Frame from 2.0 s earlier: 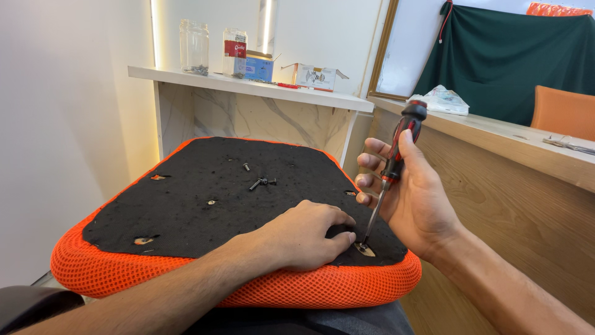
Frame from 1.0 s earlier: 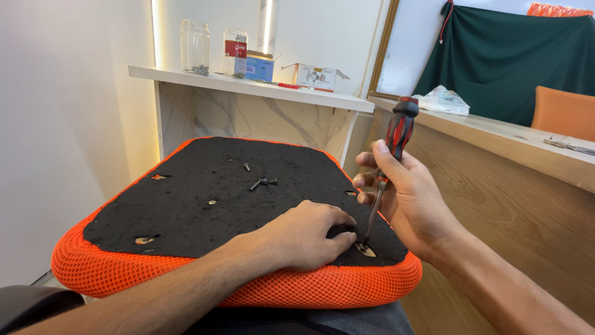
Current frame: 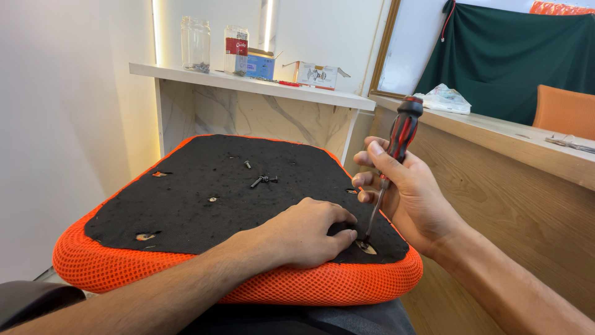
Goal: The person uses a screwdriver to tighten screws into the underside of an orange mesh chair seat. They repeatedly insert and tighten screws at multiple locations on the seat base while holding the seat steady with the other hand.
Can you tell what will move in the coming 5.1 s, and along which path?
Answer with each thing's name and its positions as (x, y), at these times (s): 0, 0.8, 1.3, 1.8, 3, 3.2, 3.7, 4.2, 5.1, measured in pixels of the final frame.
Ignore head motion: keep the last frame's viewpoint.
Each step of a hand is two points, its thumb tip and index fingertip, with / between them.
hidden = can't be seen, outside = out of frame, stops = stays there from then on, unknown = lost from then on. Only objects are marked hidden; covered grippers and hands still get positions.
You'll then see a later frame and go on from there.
red and black screwdriver: (393, 160) (383, 157) (372, 157) (380, 161) (394, 162) (378, 162) stops
left hand: (351, 237)/(350, 226) (352, 237)/(351, 226) (351, 238)/(351, 227) (350, 237)/(353, 225) (351, 237)/(352, 225) (351, 237)/(352, 226) (352, 237)/(352, 226) (352, 237)/(352, 227) (370, 254)/(355, 227)
right hand: (379, 145)/(369, 148) (380, 145)/(372, 146) (386, 142)/(358, 143) (389, 144)/(365, 149) (392, 138)/(379, 148) (395, 142)/(366, 145) stops

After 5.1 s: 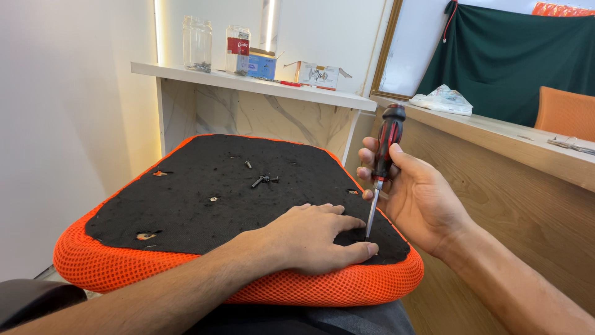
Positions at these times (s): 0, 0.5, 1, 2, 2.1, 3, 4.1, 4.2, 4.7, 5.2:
red and black screwdriver: (383, 163) (379, 160) (380, 161) (374, 160) (379, 159) (391, 175) (385, 170) (389, 171) (385, 164) (386, 162)
left hand: (372, 254)/(357, 227) (372, 253)/(363, 233) (360, 252)/(353, 243) (366, 247)/(352, 240) (366, 246)/(355, 238) (365, 252)/(365, 248) (341, 241)/(358, 239) stops
right hand: (396, 146)/(371, 146) (391, 144)/(366, 148) (395, 142)/(364, 142) (383, 149)/(361, 148) (368, 157)/(365, 152) (407, 158)/(374, 165) (408, 143)/(370, 164) (413, 147)/(378, 164) (403, 144)/(369, 157) (403, 144)/(373, 156)

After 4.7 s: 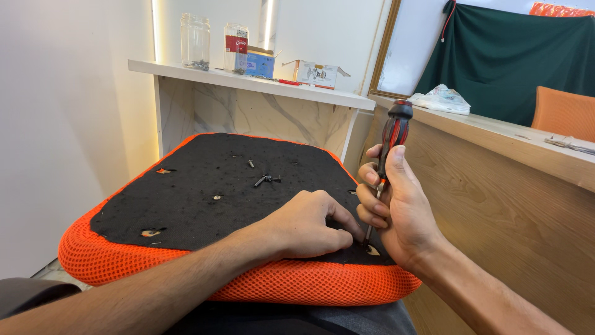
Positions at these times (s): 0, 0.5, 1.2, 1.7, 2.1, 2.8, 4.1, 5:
red and black screwdriver: (387, 164) (388, 162) (388, 166) (384, 160) (384, 163) (393, 164) (390, 161) (380, 176)
left hand: (344, 242)/(360, 239) (343, 242)/(363, 241) (342, 243)/(363, 241) (368, 248)/(361, 241) stops
right hand: (405, 144)/(371, 157) (406, 144)/(375, 156) (405, 147)/(375, 157) (387, 145)/(375, 151) (402, 145)/(370, 152) (393, 143)/(376, 159) (394, 146)/(375, 151) (370, 165)/(368, 173)

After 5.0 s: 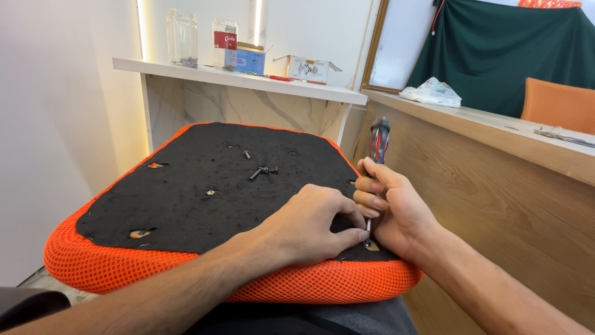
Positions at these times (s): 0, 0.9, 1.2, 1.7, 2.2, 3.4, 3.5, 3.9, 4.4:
red and black screwdriver: (376, 167) (377, 169) (367, 179) (370, 184) (381, 175) (340, 159) stops
orange mesh chair seat: (237, 203) (261, 201) (262, 202) (253, 206) (258, 215) (259, 222) stops
left hand: (361, 239)/(358, 231) (207, 170)/(186, 146) (203, 170)/(167, 156) (198, 169)/(165, 159) (216, 173)/(193, 149) (284, 164)/(274, 163) (285, 158)/(275, 157) (278, 154)/(273, 140) (280, 185)/(280, 182)
right hand: (365, 157)/(363, 165) (366, 165)/(360, 178) (352, 179)/(351, 191) (359, 182)/(359, 194) (368, 168)/(365, 185) (344, 142)/(330, 156) (342, 142)/(330, 156) (344, 143)/(329, 157) (348, 141)/(330, 155)

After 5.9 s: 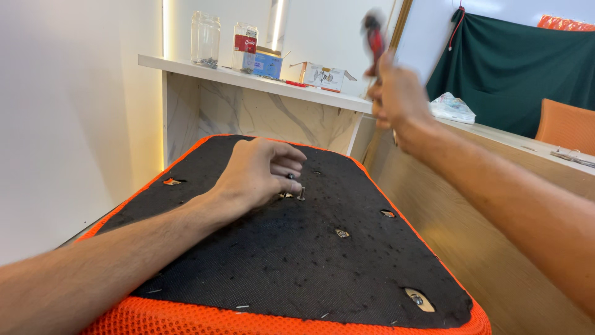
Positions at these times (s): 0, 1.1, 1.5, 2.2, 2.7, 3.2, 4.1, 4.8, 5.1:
red and black screwdriver: (380, 65) (361, 170) (353, 169) (342, 166) (347, 169) (315, 127) (280, 104) (268, 101) (265, 102)
long dark screw: (289, 178) (283, 127) (301, 155) (308, 161) (260, 156) stops
left hand: (296, 183)/(302, 156) (288, 118)/(281, 118) (303, 148)/(302, 144) (307, 152)/(306, 149) (261, 149)/(261, 146) (265, 150)/(265, 148) (268, 150)/(264, 151) stops
right hand: (390, 51)/(370, 80) (363, 156)/(353, 166) (354, 161)/(343, 169) (343, 163)/(333, 170) (348, 166)/(337, 174) (306, 121)/(304, 121) (274, 96)/(287, 83) (261, 100)/(267, 69) (258, 100)/(263, 68)

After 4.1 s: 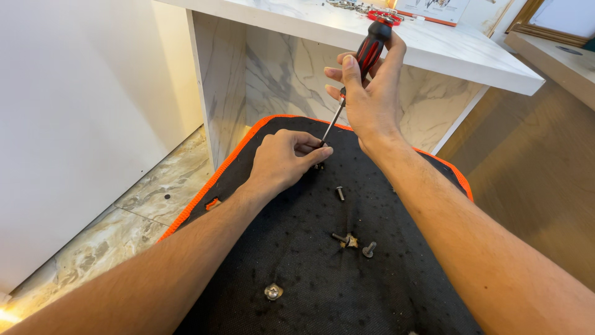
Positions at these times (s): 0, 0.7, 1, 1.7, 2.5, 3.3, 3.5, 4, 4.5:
red and black screwdriver: (357, 74) (336, 73) (332, 74) (340, 77) (345, 84) (337, 85) (340, 84) (332, 85) (330, 83)
long dark screw: (322, 154) (320, 156) (319, 157) (314, 158) (314, 162) (317, 165) stops
left hand: (327, 154)/(320, 149) (323, 156)/(319, 150) (322, 158)/(320, 152) (322, 154)/(314, 151) (322, 162)/(320, 157) stops
right hand: (348, 60)/(377, 32) (324, 69)/(342, 6) (319, 69)/(335, 5) (328, 77)/(347, 11) (330, 84)/(361, 22) (321, 82)/(348, 17) (327, 85)/(343, 16) (320, 90)/(331, 19) (324, 58)/(331, 55)

